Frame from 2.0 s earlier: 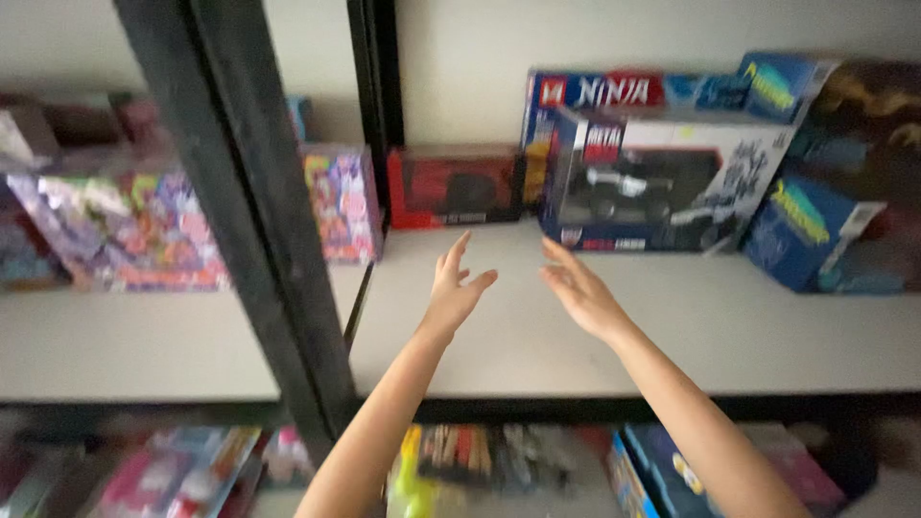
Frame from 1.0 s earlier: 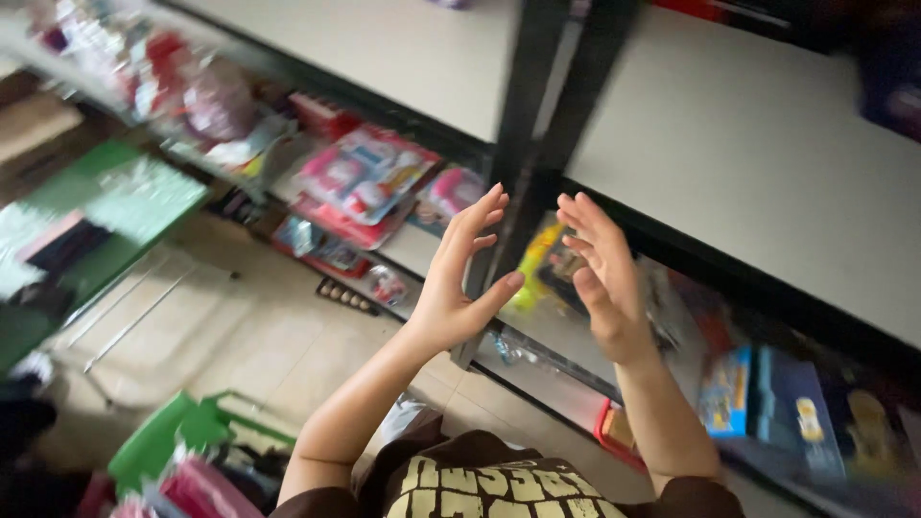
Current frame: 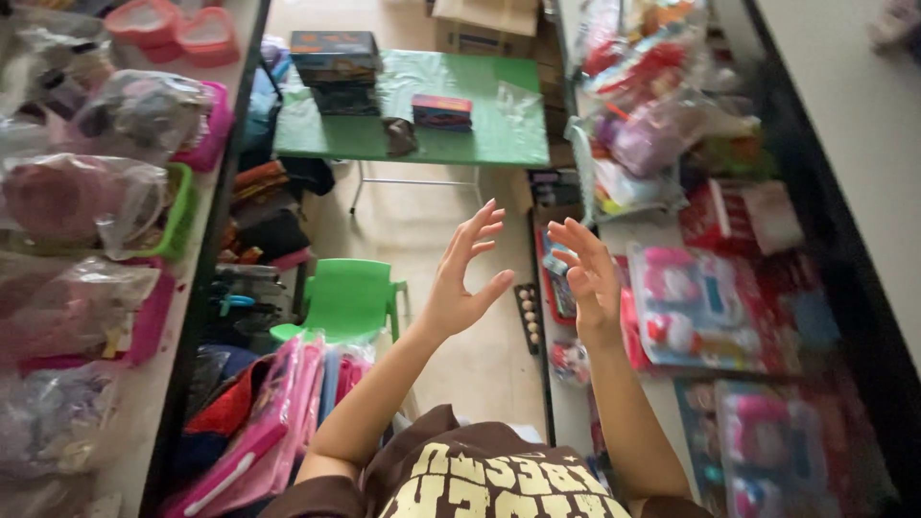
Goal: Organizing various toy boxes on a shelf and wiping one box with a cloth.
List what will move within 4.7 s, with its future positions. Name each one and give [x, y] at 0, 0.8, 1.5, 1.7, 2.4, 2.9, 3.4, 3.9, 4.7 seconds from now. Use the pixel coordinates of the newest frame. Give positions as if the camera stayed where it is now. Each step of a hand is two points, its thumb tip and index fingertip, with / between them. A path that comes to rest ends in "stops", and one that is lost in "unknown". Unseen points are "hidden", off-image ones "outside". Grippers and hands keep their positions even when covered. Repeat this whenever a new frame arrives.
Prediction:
excavator toy box: [334, 58] [334, 58] [334, 58] [334, 58] [399, 48] outside outside outside [811, 135]
left hand: [510, 274]/[488, 202] [424, 100]/[391, 58] [385, 104]/[358, 86] [371, 114]/[345, 113] [378, 100]/[366, 102] [400, 61]/[377, 40] [425, 51]/[405, 18] [504, 60]/[500, 15] [655, 205]/[722, 171]
right hand: [575, 269]/[572, 222] [477, 73]/[471, 55] [435, 94]/[446, 83] [433, 108]/[453, 96] [436, 106]/[452, 89] [466, 57]/[478, 42] [512, 39]/[529, 19] [595, 112]/[618, 110] [724, 362]/[785, 406]

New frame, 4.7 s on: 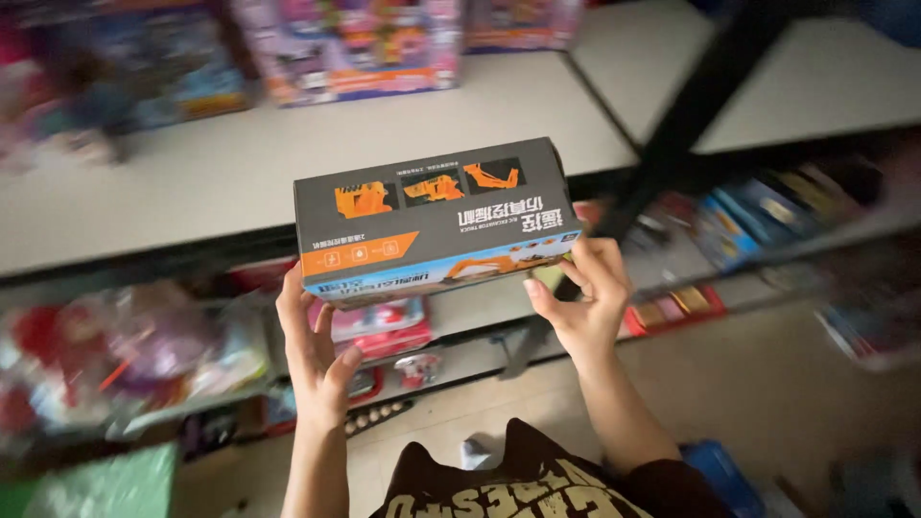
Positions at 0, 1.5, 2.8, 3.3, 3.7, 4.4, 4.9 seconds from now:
excavator toy box: [436, 223] outside outside outside outside outside outside
left hand: [360, 349]/[302, 264] outside outside outside outside outside outside
right hand: [529, 278]/[564, 237] outside outside outside outside outside outside

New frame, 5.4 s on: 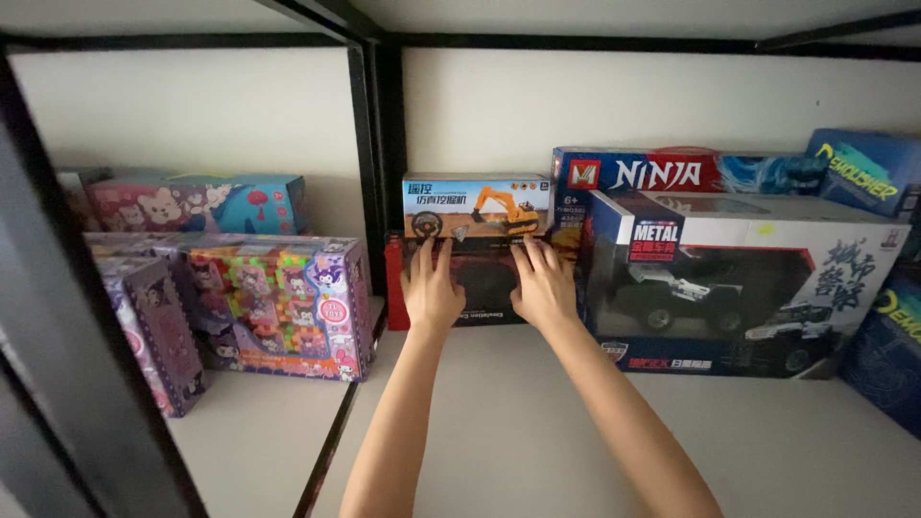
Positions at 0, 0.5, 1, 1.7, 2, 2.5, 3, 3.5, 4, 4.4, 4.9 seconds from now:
excavator toy box: [476, 209] [452, 225] stops
left hand: [453, 287]/[445, 241] [473, 298]/[453, 247] outside unknown
right hand: [520, 290]/[519, 245] [499, 317]/[529, 266] outside unknown

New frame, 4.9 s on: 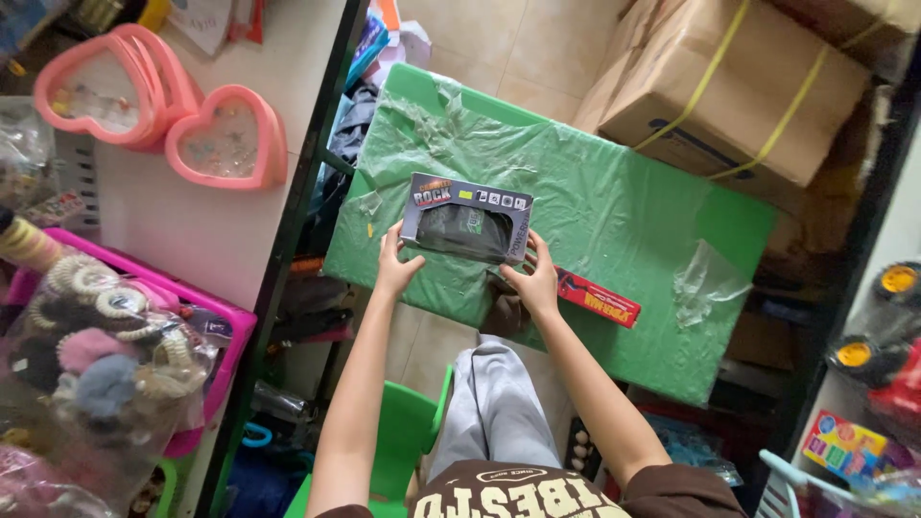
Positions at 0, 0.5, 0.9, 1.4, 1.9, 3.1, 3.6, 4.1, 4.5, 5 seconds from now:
gray ROCK toy car box: [466, 220] [557, 269] [708, 444] outside outside outside outside outside outside outside
left hand: [421, 258]/[406, 219] [471, 303]/[459, 239] [563, 423]/[573, 361] outside/[756, 511] outside outside outside outside outside outside
right hand: [502, 269]/[529, 228] [590, 317]/[643, 280] [705, 449]/[784, 429] outside outside outside outside outside outside outside

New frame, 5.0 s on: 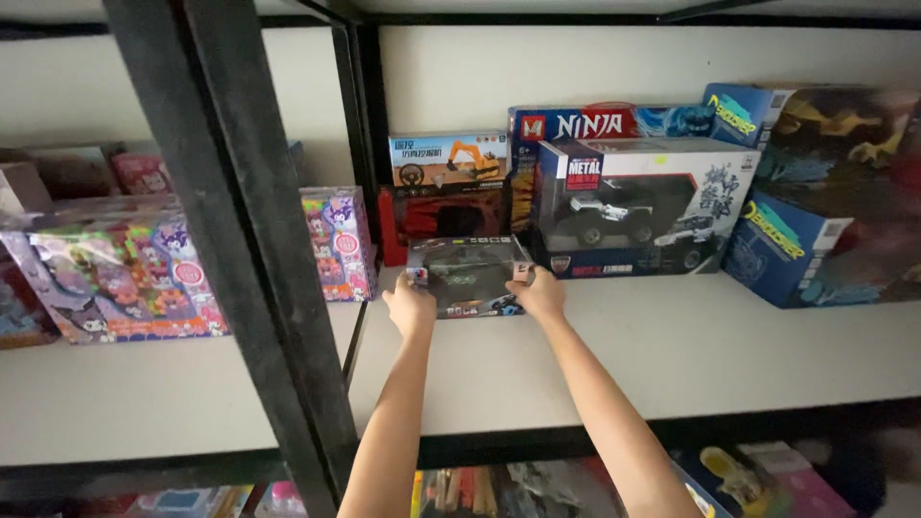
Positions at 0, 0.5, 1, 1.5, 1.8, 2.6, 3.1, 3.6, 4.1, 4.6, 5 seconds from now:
gray ROCK toy car box: [468, 276] [458, 248] [460, 236] [427, 260] stops
left hand: [420, 286]/[410, 267] [430, 265]/[399, 250] [443, 260]/[401, 240] [463, 309]/[436, 274] [410, 491]/[387, 418] outside unknown
right hand: [506, 284]/[527, 274] [498, 265]/[515, 251] [490, 258]/[506, 239] [494, 313]/[512, 269] [485, 451]/[495, 381] outside outside outside outside outside outside

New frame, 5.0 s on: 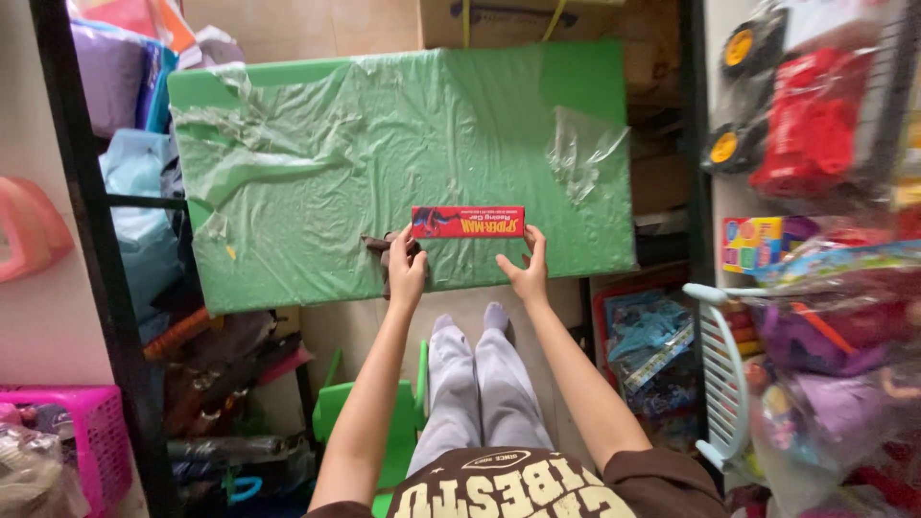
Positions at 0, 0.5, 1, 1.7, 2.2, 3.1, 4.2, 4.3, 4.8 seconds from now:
red Spider-Man racing car box: [468, 223] [562, 248] [829, 427] outside outside outside outside outside outside
left hand: [421, 257]/[409, 224] [487, 269]/[480, 231] [728, 418]/[771, 385] outside outside outside outside outside outside
right hand: [497, 257]/[528, 226] [599, 292]/[641, 267] [826, 466]/[880, 461] outside outside outside outside outside outside

